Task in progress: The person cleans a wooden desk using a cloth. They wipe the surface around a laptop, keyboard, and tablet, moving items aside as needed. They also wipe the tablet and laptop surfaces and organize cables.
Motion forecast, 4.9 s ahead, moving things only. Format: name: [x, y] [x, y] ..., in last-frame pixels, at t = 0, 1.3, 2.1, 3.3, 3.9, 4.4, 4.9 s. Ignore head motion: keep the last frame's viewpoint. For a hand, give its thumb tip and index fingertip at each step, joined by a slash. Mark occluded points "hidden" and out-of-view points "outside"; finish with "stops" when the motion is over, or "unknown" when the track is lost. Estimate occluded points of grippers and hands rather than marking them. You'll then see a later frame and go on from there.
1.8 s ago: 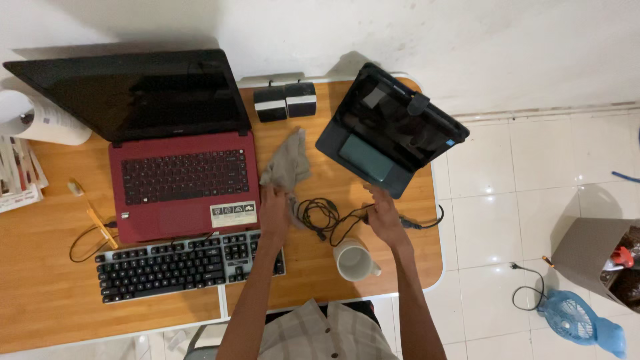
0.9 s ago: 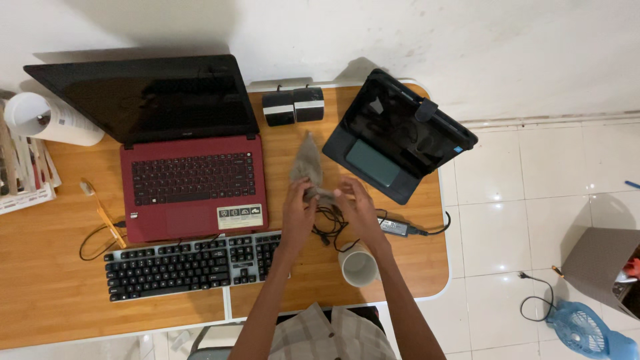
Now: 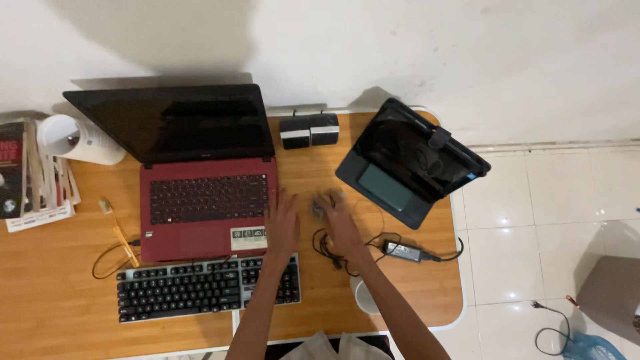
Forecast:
grey cloth: [324, 203] [322, 130] [343, 154] [368, 205] [372, 200] [369, 195] [349, 185]
small black speaker with silver stripe: [324, 129] [320, 121] [327, 142] [342, 196] [348, 198] [353, 202] [338, 200]
left hand: [293, 214]/[294, 195] [301, 146]/[305, 118] [319, 156]/[322, 125] [350, 214]/[341, 177] [354, 221]/[346, 181] [350, 226]/[353, 186] [350, 220]/[335, 174]
right hand: [334, 229]/[321, 202] [314, 141]/[319, 113] [326, 158]/[343, 132] [366, 179]/[362, 172] [360, 175]/[351, 170] [357, 171]/[349, 166] [350, 194]/[344, 184]

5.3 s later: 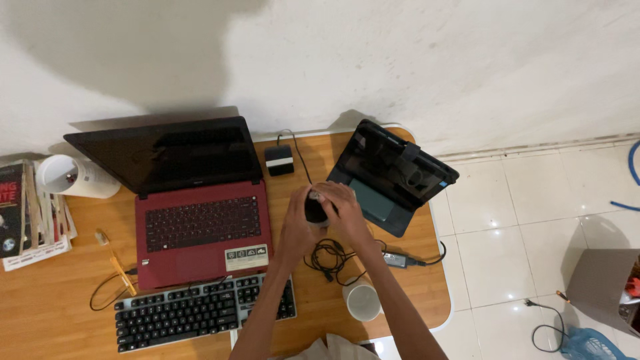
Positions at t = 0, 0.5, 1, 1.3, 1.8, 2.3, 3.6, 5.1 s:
grey cloth: [317, 196] [337, 215] [339, 216] [331, 208] [329, 211] [329, 194] [330, 197] [319, 177]
small black speaker with silver stripe: [316, 211] [321, 214] [324, 218] [320, 219] [310, 207] [314, 208] [313, 174] [304, 149]
left hand: [329, 222]/[310, 185] [329, 230]/[316, 193] [329, 242]/[323, 197] [331, 235]/[317, 191] [319, 224]/[304, 187] [325, 225]/[306, 187] [307, 189]/[307, 156] [282, 164]/[286, 136]
right hand: [321, 197]/[317, 187] [338, 197]/[330, 193] [329, 193]/[326, 191] [329, 201]/[322, 191] [329, 202]/[325, 189] [328, 193]/[324, 178] [328, 191]/[328, 170] [315, 167]/[319, 141]

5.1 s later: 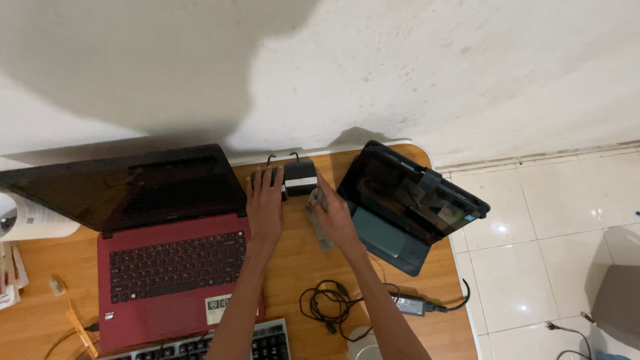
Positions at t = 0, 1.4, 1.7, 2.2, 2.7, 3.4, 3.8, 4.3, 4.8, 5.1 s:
grey cloth: [319, 215] [404, 261] [403, 263] [406, 267] [403, 267] [397, 281] [386, 289] [375, 294] [386, 222] [379, 219]
black tablet in folio case: [412, 205] [402, 203] [400, 203] [402, 203] [384, 215] [360, 242] [334, 257] [316, 262] stops
dark green phone: [380, 233] [375, 230] [375, 232] [375, 233] [367, 246] [354, 273] [334, 288] [320, 298] [321, 299] [325, 300]
left hand: [275, 199]/[279, 167] [345, 231]/[335, 210] [344, 232]/[333, 213] [333, 221]/[325, 200] [324, 241]/[314, 219] [306, 277]/[295, 255] [287, 295]/[278, 277] [285, 293]/[276, 285] [335, 287]/[331, 276] [349, 270]/[347, 260]
right hand: [314, 203]/[318, 172] [409, 239]/[443, 226] [413, 240]/[447, 226] [413, 243]/[442, 230] [405, 253]/[432, 237] [398, 270]/[417, 247] [384, 278]/[394, 254] [376, 281]/[380, 263] [387, 236]/[389, 218] [380, 250]/[381, 230]

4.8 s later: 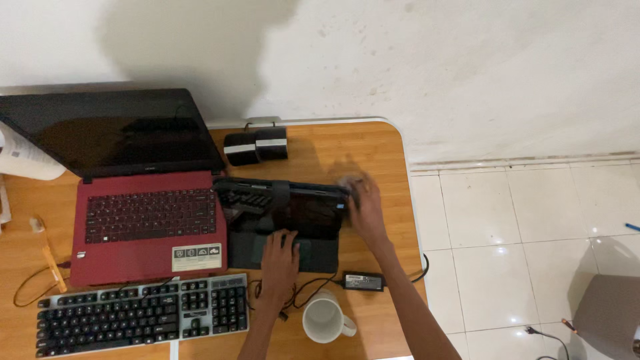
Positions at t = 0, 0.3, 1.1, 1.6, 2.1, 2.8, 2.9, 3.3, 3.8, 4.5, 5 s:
grey cloth: [349, 184] [345, 185] [316, 157] [328, 133] [296, 135] [295, 132] [300, 132] [308, 128] [336, 135] [314, 136] [358, 133]
left hand: [296, 243]/[294, 232] [303, 217]/[301, 206] [296, 154]/[293, 157] [288, 153]/[287, 159] [289, 153]/[286, 155] [280, 141]/[281, 121] [278, 144]/[281, 124] [278, 143]/[281, 125] stops
right hand: [350, 198]/[352, 181] [345, 214]/[346, 195] [324, 175]/[312, 153] [334, 157]/[327, 133] [301, 156]/[295, 133] [307, 141]/[290, 119] [312, 141]/[298, 122] [310, 142]/[304, 125] [346, 146]/[337, 124] [322, 144]/[314, 126] [360, 134]/[360, 121]

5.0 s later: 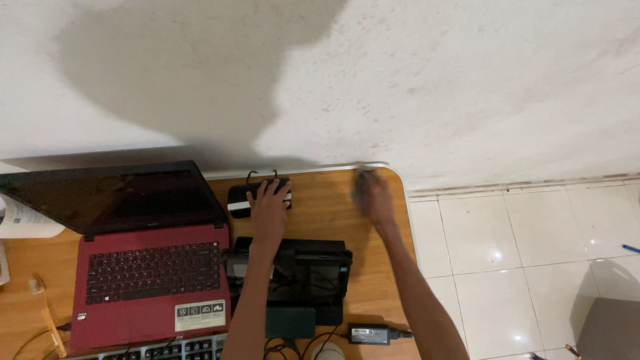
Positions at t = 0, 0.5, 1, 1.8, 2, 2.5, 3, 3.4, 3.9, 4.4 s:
grey cloth: [361, 186] [373, 188] [360, 195] [362, 195] [367, 199] [328, 214] [378, 201] [372, 212] [361, 239] [381, 261]
left hand: [283, 201]/[287, 185] [285, 202]/[289, 185] [284, 204]/[290, 184] [283, 204]/[287, 186] [283, 202]/[284, 183] [311, 227]/[304, 219] [310, 231]/[305, 227] [312, 230]/[304, 231] [357, 259]/[352, 248] [375, 300]/[371, 271]
right hand: [363, 187]/[363, 174] [377, 186]/[374, 173] [360, 201]/[362, 182] [368, 201]/[363, 187] [370, 201]/[367, 190] [332, 219]/[324, 210] [381, 198]/[378, 197] [378, 217]/[371, 205] [371, 251]/[362, 238] [390, 279]/[380, 264]

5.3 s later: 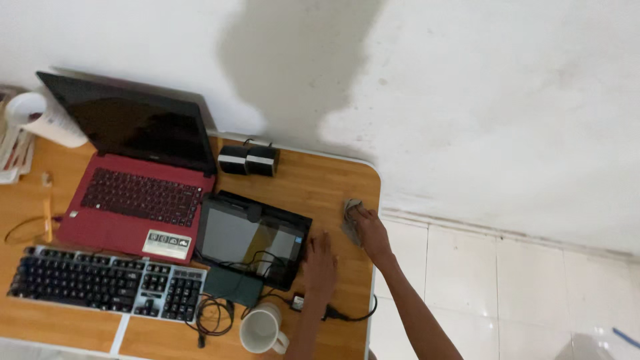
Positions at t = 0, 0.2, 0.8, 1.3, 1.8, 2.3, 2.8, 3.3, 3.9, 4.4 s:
grey cloth: [351, 218] [358, 203] [368, 222] [366, 178] [365, 199] [316, 210] [298, 194] [282, 200] [300, 167] [297, 163]
left hand: [336, 257]/[325, 232] [346, 254]/[326, 226] [348, 257]/[328, 229] [349, 255]/[328, 228] stops
right hand: [360, 229]/[350, 214] [365, 210]/[356, 197] [374, 226]/[367, 217] [372, 182]/[364, 177] [376, 204]/[365, 196] [334, 220]/[320, 210] [318, 203]/[301, 196] [301, 207]/[284, 204] [315, 176]/[301, 163] [305, 171]/[290, 149]

